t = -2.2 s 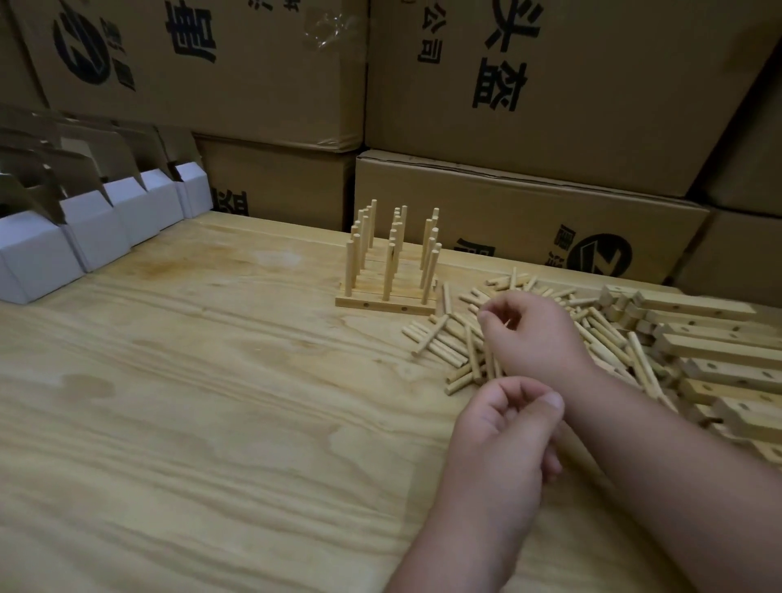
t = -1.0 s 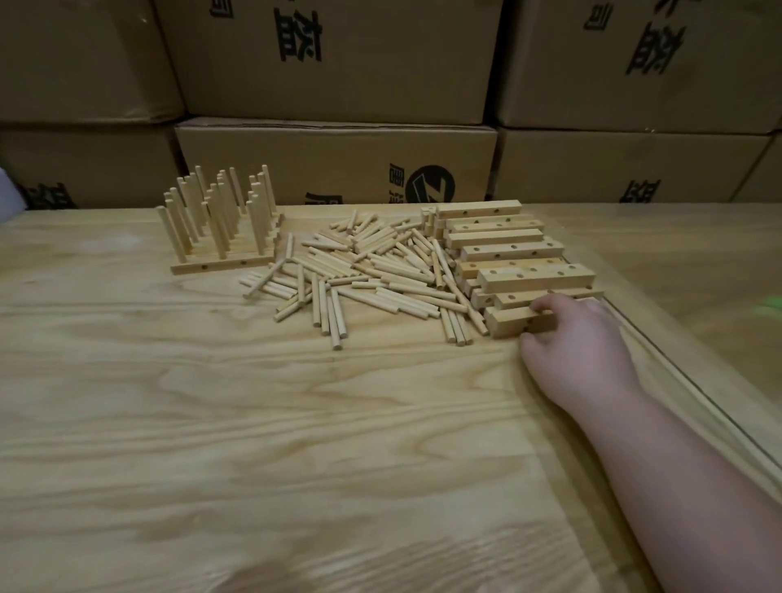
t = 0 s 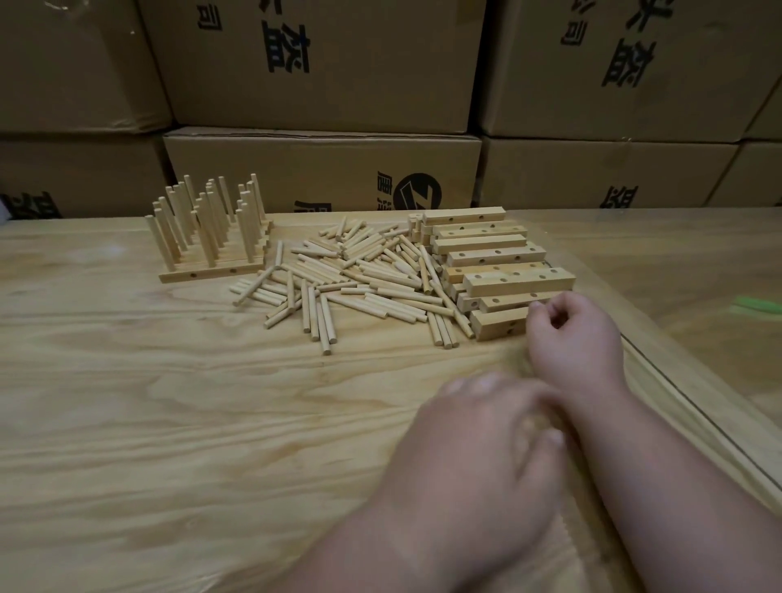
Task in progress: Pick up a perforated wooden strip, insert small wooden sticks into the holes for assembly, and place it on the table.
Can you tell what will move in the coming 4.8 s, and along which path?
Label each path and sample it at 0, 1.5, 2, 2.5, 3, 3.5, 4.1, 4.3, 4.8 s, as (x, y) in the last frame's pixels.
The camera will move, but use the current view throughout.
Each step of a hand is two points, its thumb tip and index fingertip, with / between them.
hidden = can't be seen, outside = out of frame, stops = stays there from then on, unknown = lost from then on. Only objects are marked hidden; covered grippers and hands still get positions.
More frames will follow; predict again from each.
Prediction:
perforated wooden strip: hidden (340, 310) (335, 312) (335, 315) (343, 319) (345, 319) (348, 324) (345, 328) (334, 325)

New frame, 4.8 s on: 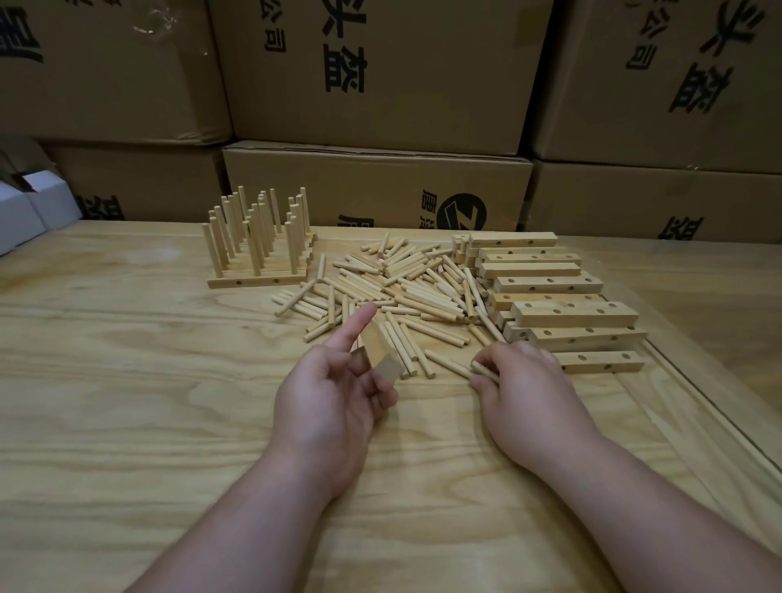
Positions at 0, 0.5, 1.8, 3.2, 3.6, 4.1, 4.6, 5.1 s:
perforated wooden strip: (378, 346) (359, 341) (374, 409) (395, 436) (394, 444) stops
small wooden stick: (487, 372) (482, 372) (441, 356) (441, 365) stops
small wooden stick: hidden (486, 366) (480, 377) (477, 391) (472, 371) stops
left hand: (355, 355)/(385, 306) (367, 328)/(402, 327) (369, 333)/(399, 356) (360, 315)/(414, 366) (387, 318)/(417, 371) (389, 321)/(413, 379) (393, 322)/(411, 380) (390, 320)/(420, 377)
right hand: (473, 369)/(471, 356) (474, 370)/(472, 371) (446, 368)/(440, 350) (433, 370)/(423, 357) (425, 366)/(427, 363) (425, 366)/(428, 368) stops

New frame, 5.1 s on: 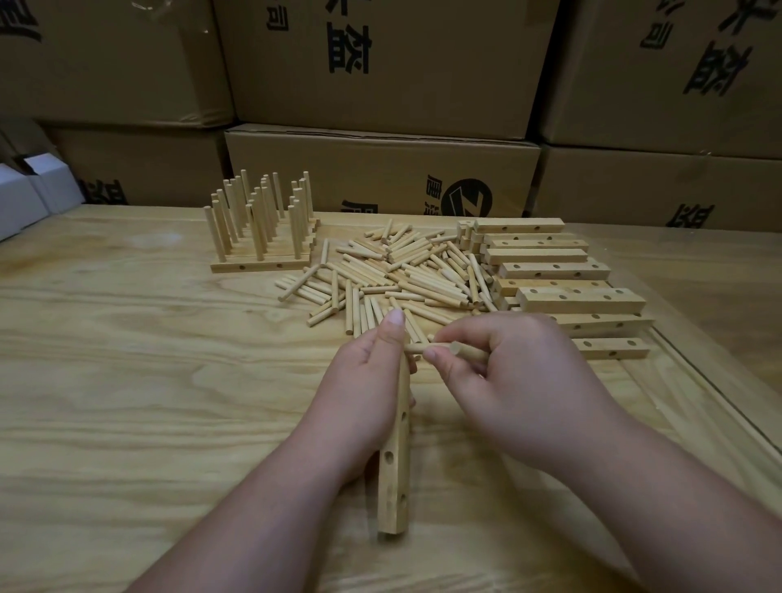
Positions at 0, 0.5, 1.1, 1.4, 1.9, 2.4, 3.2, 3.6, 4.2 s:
perforated wooden strip: (396, 427) (394, 427) (414, 375) (408, 366) (380, 350) (389, 351) (399, 353) (398, 355) (375, 342)
small wooden stick: (451, 350) (450, 349) (477, 309) (467, 298) (423, 267) (446, 276) (459, 285) (459, 286) (407, 260)
small wooden stick: (473, 355) (475, 354) (518, 317) (507, 306) (444, 328) (447, 342) (455, 348) (455, 350) (422, 310)
left hand: (394, 303)/(424, 361) (392, 301)/(426, 354) (413, 320)/(435, 366) (398, 309)/(428, 357) (359, 298)/(406, 335) (379, 299)/(419, 334) (395, 303)/(426, 337) (392, 304)/(426, 338) (351, 297)/(392, 333)
right hand: (428, 349)/(431, 353) (425, 350)/(428, 354) (458, 310)/(464, 318) (455, 306)/(484, 255) (450, 329)/(441, 347) (439, 353)/(426, 345) (429, 350)/(420, 340) (431, 351)/(421, 344) (476, 312)/(469, 337)

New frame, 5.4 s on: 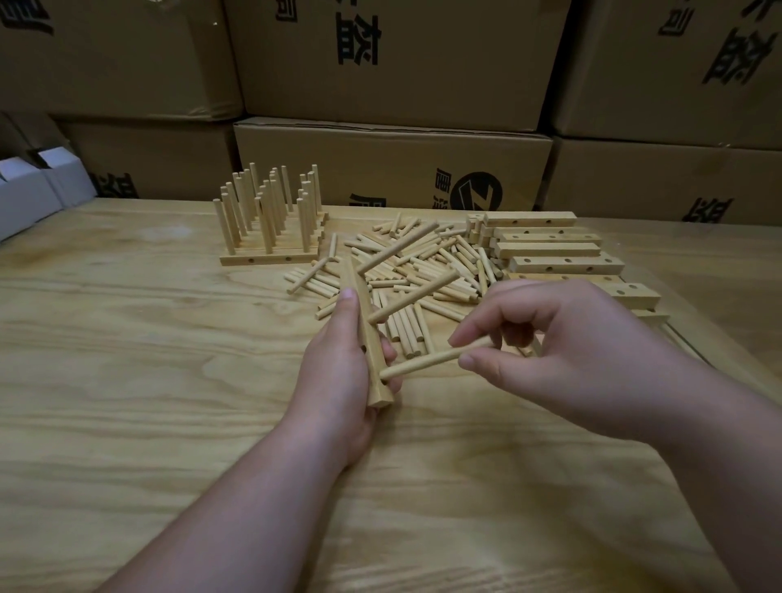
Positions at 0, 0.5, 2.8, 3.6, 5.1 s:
perforated wooden strip: (367, 330) (361, 332) hidden hidden (261, 263)
small wooden stick: (396, 247) (406, 250) hidden hidden (216, 228)
small wooden stick: (413, 296) (414, 305) hidden hidden (256, 228)
small wooden stick: (436, 358) (426, 369) hidden hidden (295, 229)
right hand: (463, 364)/(448, 349) (443, 373)/(429, 358) unknown

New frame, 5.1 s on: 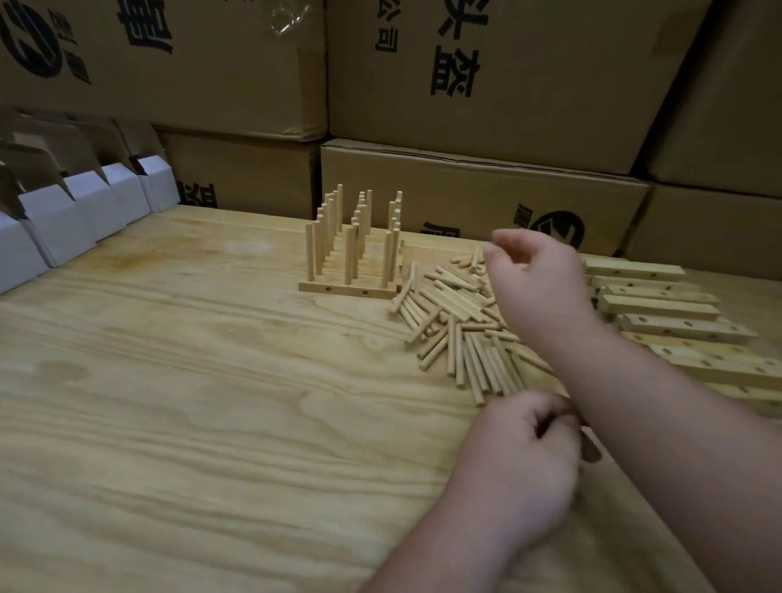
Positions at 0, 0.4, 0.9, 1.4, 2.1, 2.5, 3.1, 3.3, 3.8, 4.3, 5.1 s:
perforated wooden strip: hidden (736, 429) (698, 436) (696, 448) (506, 438) (506, 464) (535, 461) (537, 466) (534, 466) (534, 478) (535, 493)
small wooden stick: hidden hidden (551, 393) (551, 393) (551, 393) (555, 405) (601, 382) (573, 390) (599, 409) (607, 413) (607, 423)

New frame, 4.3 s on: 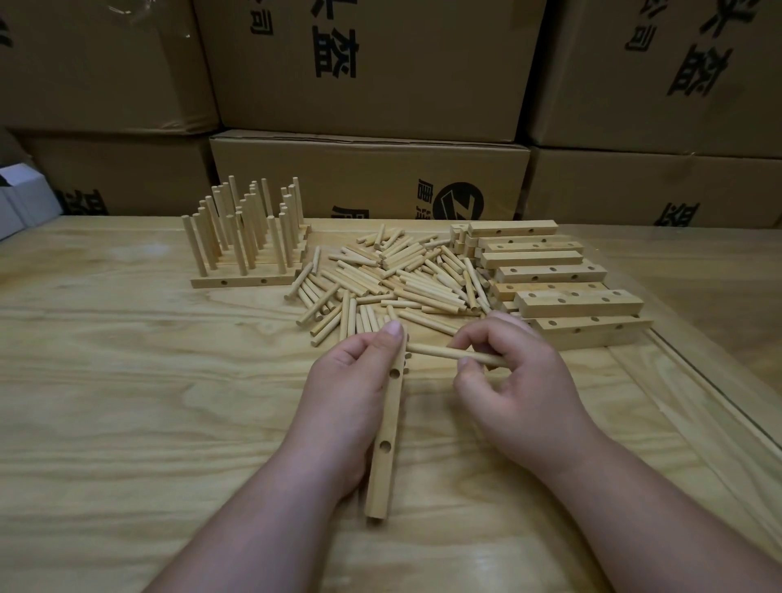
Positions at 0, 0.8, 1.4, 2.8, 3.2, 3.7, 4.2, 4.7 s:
perforated wooden strip: (389, 422) (389, 435) (372, 380) (364, 376) (370, 378) (376, 385) (375, 385) (383, 388)
small wooden stick: (458, 355) (458, 363) (420, 291) (412, 294) (424, 298) (433, 318) (429, 309) (441, 319)
small wooden stick: (481, 335) (481, 335) (480, 340) (413, 365) (423, 371) (431, 379) (430, 380) (437, 384)
left hand: (405, 324)/(416, 343) (422, 331)/(425, 351) (362, 315)/(404, 331) (348, 310)/(379, 324) (357, 312)/(391, 330) (376, 315)/(396, 332) (371, 315)/(395, 326) (383, 321)/(401, 335)
right hand: (459, 362)/(451, 355) (445, 355)/(436, 362) (491, 327)/(468, 334) (439, 361)/(422, 356) (424, 375)/(414, 362) (429, 376)/(412, 366) (425, 374)/(408, 373) (430, 369)/(419, 379)

